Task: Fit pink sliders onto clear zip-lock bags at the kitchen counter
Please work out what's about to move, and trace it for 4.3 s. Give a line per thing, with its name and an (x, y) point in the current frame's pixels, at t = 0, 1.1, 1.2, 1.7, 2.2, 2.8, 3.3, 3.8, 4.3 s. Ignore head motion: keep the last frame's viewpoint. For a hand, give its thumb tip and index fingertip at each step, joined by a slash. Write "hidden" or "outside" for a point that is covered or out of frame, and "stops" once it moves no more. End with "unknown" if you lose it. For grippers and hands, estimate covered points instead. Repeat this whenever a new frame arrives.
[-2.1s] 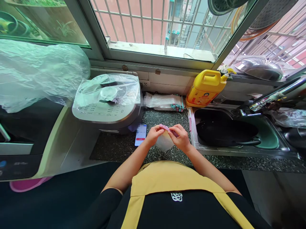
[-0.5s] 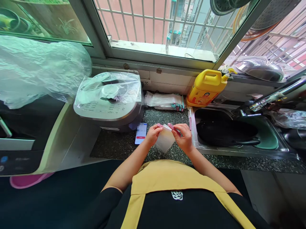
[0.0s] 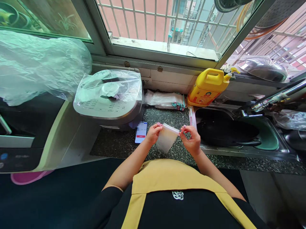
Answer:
pink sealing clip: (171, 128) (180, 133) (180, 133) (179, 133) (180, 133) (184, 129) (182, 132) (178, 133) (177, 134)
left hand: (163, 128)/(160, 127) (161, 125)/(158, 124) (161, 125)/(158, 124) (163, 124)/(162, 123) (164, 124)/(162, 125) (165, 124)/(164, 127) (160, 122)/(161, 123) (155, 118)/(158, 123) (156, 120)/(159, 124)
right hand: (181, 131)/(181, 130) (186, 137)/(187, 133) (185, 137)/(187, 133) (185, 138)/(185, 134) (180, 135)/(181, 133) (184, 132)/(185, 130) (183, 134)/(183, 132) (179, 136)/(179, 133) (179, 137)/(178, 133)

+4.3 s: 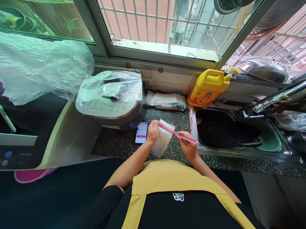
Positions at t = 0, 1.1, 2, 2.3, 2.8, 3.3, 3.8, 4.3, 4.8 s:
clear plastic bag: (162, 139) (163, 142) (158, 141) (153, 144) (161, 140) stops
pink sealing clip: (177, 134) (170, 132) (167, 130) stops
left hand: (156, 120)/(159, 124) (159, 122)/(162, 128) (155, 125)/(156, 130) (153, 127)/(153, 131) (157, 124)/(158, 128) (159, 123)/(161, 127) (159, 122)/(161, 127) (160, 121)/(162, 127) (166, 124)/(164, 126)
right hand: (179, 137)/(178, 133) (177, 137)/(174, 134) (173, 135)/(171, 133) (174, 135)/(171, 133) (174, 135)/(172, 133) (174, 135)/(171, 133) (173, 135)/(170, 132) (173, 136)/(171, 132) (171, 136)/(171, 135)

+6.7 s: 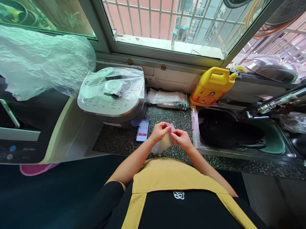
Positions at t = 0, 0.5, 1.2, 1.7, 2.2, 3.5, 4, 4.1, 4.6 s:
clear plastic bag: (163, 142) (163, 140) (171, 137) (176, 132) (174, 131) (175, 131) (175, 129) (174, 126) (173, 132)
pink sealing clip: (172, 135) (170, 132) (179, 130) (189, 122) (191, 121) (192, 122) stops
left hand: (172, 127)/(169, 128) (170, 123)/(167, 125) (179, 123)/(176, 126) (184, 125)/(185, 122) (182, 126)/(182, 123) (170, 117)/(169, 120) (167, 123)/(168, 122) (170, 126)/(168, 124) (160, 118)/(158, 118)
right hand: (171, 134)/(170, 135) (171, 134)/(171, 132) (180, 134)/(180, 135) (189, 127)/(190, 128) (190, 125)/(191, 127) (183, 125)/(182, 128) (177, 124)/(177, 126) stops

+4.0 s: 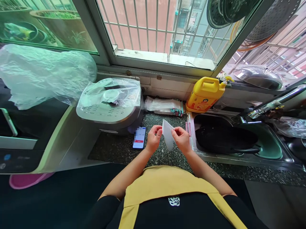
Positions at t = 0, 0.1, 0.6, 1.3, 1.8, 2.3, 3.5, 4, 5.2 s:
clear plastic bag: (168, 134) (167, 132) (166, 137) (162, 143) (153, 138) (162, 108) (110, 92) (113, 98) (113, 98)
left hand: (161, 129)/(163, 129) (164, 132)/(163, 130) (155, 124)/(153, 125) (158, 127)/(156, 131) (149, 113)/(147, 120) (132, 90)/(129, 90) (88, 106)/(91, 107) (113, 113)/(110, 106) (180, 101)/(180, 102)
right hand: (171, 130)/(171, 132) (170, 130)/(171, 132) (171, 129)/(171, 132) (165, 131)/(167, 134) (156, 150)/(162, 134) (181, 73)/(181, 73) (142, 97)/(143, 98) (167, 89)/(167, 89) (181, 112)/(182, 114)

